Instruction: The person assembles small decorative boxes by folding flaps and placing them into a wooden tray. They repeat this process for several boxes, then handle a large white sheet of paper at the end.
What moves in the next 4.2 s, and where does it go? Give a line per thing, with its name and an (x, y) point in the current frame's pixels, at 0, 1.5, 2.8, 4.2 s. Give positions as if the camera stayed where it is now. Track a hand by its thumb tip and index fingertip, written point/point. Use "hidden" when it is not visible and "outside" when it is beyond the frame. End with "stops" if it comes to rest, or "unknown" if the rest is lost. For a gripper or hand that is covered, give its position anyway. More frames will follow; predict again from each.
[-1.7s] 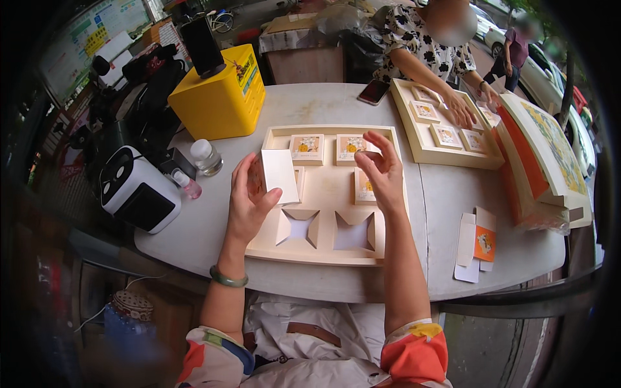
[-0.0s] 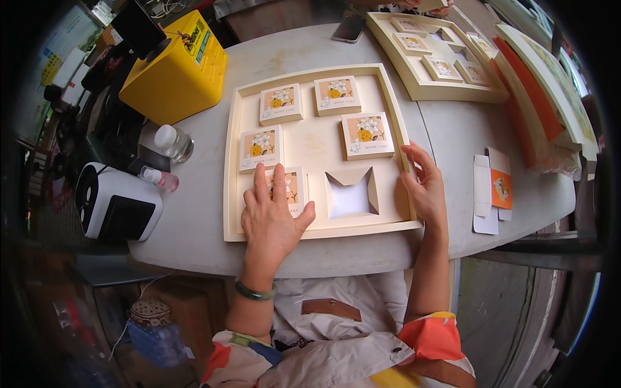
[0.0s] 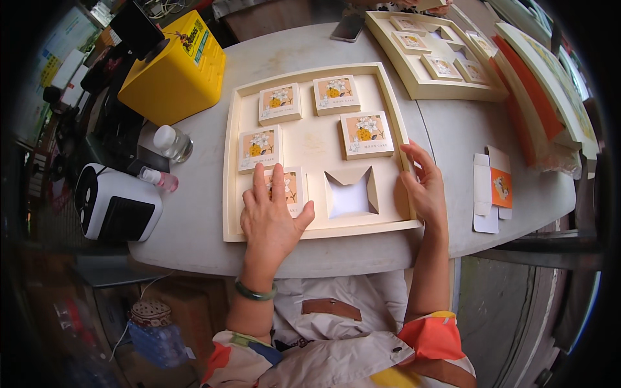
small cream floral mooncake box: (281, 191) (283, 190) (269, 196) (269, 196)
orange and cream floral folding box: (493, 189) (493, 189) (493, 189) (319, 130)
left hand: (306, 206)/(277, 167) (306, 206)/(277, 167) (322, 239)/(303, 191) (291, 146)/(293, 128)
right hand: (408, 173)/(402, 147) (407, 173)/(400, 149) (411, 166)/(416, 147) (343, 127)/(332, 118)

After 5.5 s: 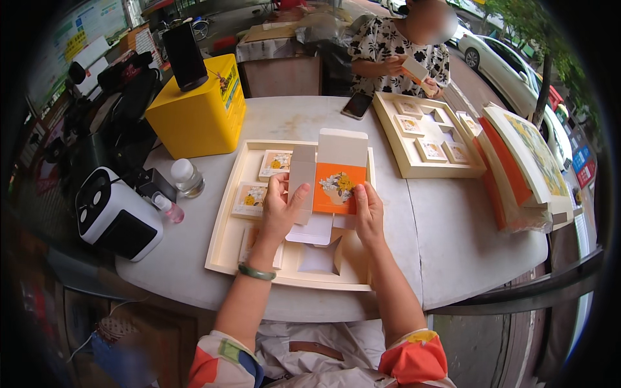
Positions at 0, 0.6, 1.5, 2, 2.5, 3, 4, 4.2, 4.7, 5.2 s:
orange and cream floral folding box: (331, 188) (333, 194) (316, 204) (318, 201) (330, 214) (327, 211) (326, 214) (325, 215) (334, 219) (336, 219)
left hand: (308, 186)/(296, 176) (321, 197)/(306, 176) (295, 182)/(303, 192) (294, 182)/(298, 187) (294, 183)/(302, 181) (316, 194)/(306, 170) (314, 194)/(308, 176) (314, 198)/(311, 181) (332, 216)/(319, 176) (334, 220)/(313, 172)
right hand: (358, 186)/(346, 186) (349, 192)/(344, 177) (341, 195)/(331, 209) (356, 189)/(327, 191) (344, 195)/(344, 178) (340, 196)/(351, 169) (346, 193)/(346, 183) (344, 198)/(343, 187) (353, 191)/(346, 186) (356, 193)/(348, 187)

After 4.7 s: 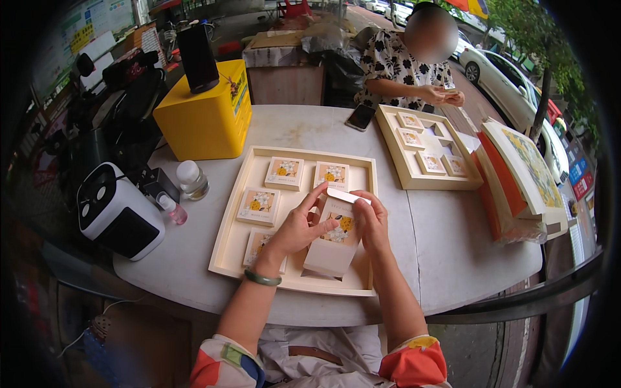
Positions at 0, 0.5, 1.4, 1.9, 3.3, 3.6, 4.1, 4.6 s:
right hand: (357, 200)/(351, 195) (360, 202)/(353, 196) (359, 203)/(353, 197) (360, 201)/(353, 195) (366, 200)/(353, 193) (365, 197)/(353, 192) (350, 205)/(339, 200) (350, 206)/(339, 197)

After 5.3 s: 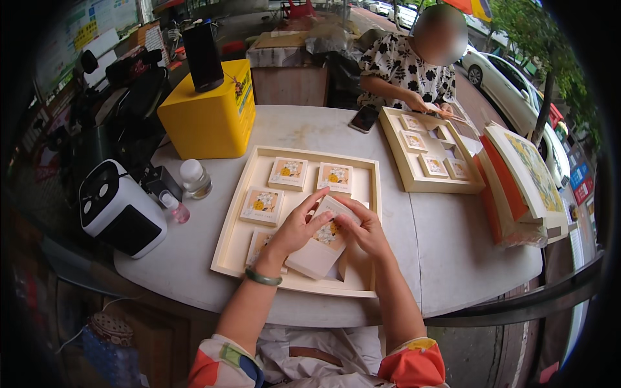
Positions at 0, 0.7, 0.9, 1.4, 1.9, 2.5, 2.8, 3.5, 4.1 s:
orange and cream floral folding box: (327, 230) (324, 219) (318, 213) (330, 210) (333, 220) (332, 224) (332, 222) (332, 218) (339, 211)
left hand: (331, 214)/(329, 189) (318, 200)/(319, 184) (305, 191)/(312, 182) (321, 202)/(310, 172) (329, 211)/(325, 191) (328, 208)/(316, 188) (327, 211)/(316, 188) (333, 222)/(323, 191) (341, 235)/(328, 183)
right hand: (338, 217)/(335, 200) (358, 210)/(359, 184) (347, 220)/(346, 185) (332, 220)/(353, 185) (338, 217)/(347, 197) (336, 218)/(355, 194) (335, 219)/(351, 192) (350, 206)/(349, 195) (361, 201)/(361, 184)

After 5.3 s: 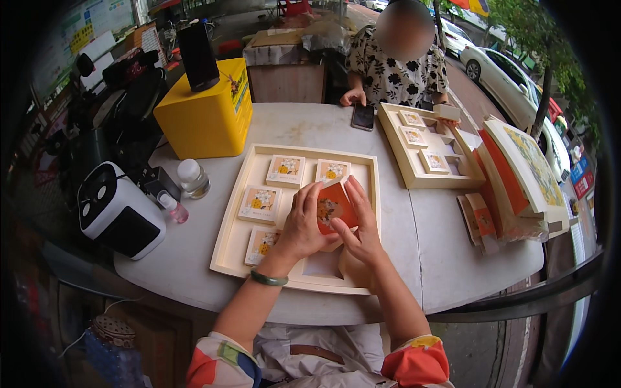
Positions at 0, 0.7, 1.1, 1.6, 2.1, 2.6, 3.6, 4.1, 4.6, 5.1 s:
orange and cream floral folding box: (335, 207) (338, 198) (324, 206) (325, 247) (326, 250) (325, 253) (321, 257) stops
large white card sheet with floral printed side: (530, 165) (530, 165) (530, 165) (530, 165) (530, 165) (530, 165) (530, 165) (530, 165) (532, 170) (539, 182)
left hand: (339, 228)/(320, 180) (301, 190)/(320, 183) (332, 222)/(309, 169) (334, 253)/(311, 216) (338, 261)/(320, 231) (336, 264)/(319, 238) (346, 293)/(332, 238) (349, 269)/(339, 220) (291, 308)/(281, 265) (290, 305)/(279, 266)
right hand: (330, 222)/(348, 182) (326, 228)/(369, 179) (324, 230)/(355, 181) (396, 223)/(410, 210) (366, 242)/(372, 219) (366, 243)/(370, 221) (364, 242)/(367, 222) (363, 238)/(370, 220) (551, 235)/(543, 231) (568, 244)/(562, 230)

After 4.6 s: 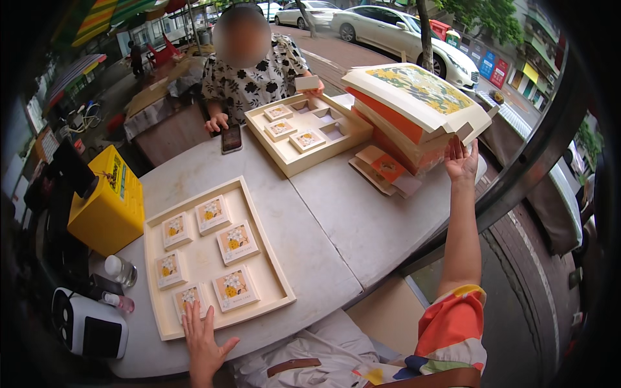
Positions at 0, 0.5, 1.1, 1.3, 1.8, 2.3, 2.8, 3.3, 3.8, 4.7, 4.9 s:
large white card sheet with floral printed side: (420, 91) (428, 99) (433, 102) (435, 98) (441, 67) (402, 75) (247, 147) (238, 274) (249, 267) stops
left hand: (240, 339)/(211, 309) (240, 337)/(212, 310) (239, 335)/(213, 310) (237, 333)/(214, 309) (234, 331)/(216, 310) (231, 326)/(222, 315) (229, 325)/(220, 316) (230, 335)/(218, 319) (193, 336)/(200, 331) (206, 336)/(189, 318) (206, 336)/(189, 318)
right hand: (470, 139)/(460, 139) (490, 138)/(477, 128) (452, 128)/(450, 128) (464, 119)/(460, 114) (481, 83)/(477, 73) (519, 128)/(519, 105) (347, 261)/(325, 238) (302, 367)/(277, 358) unknown

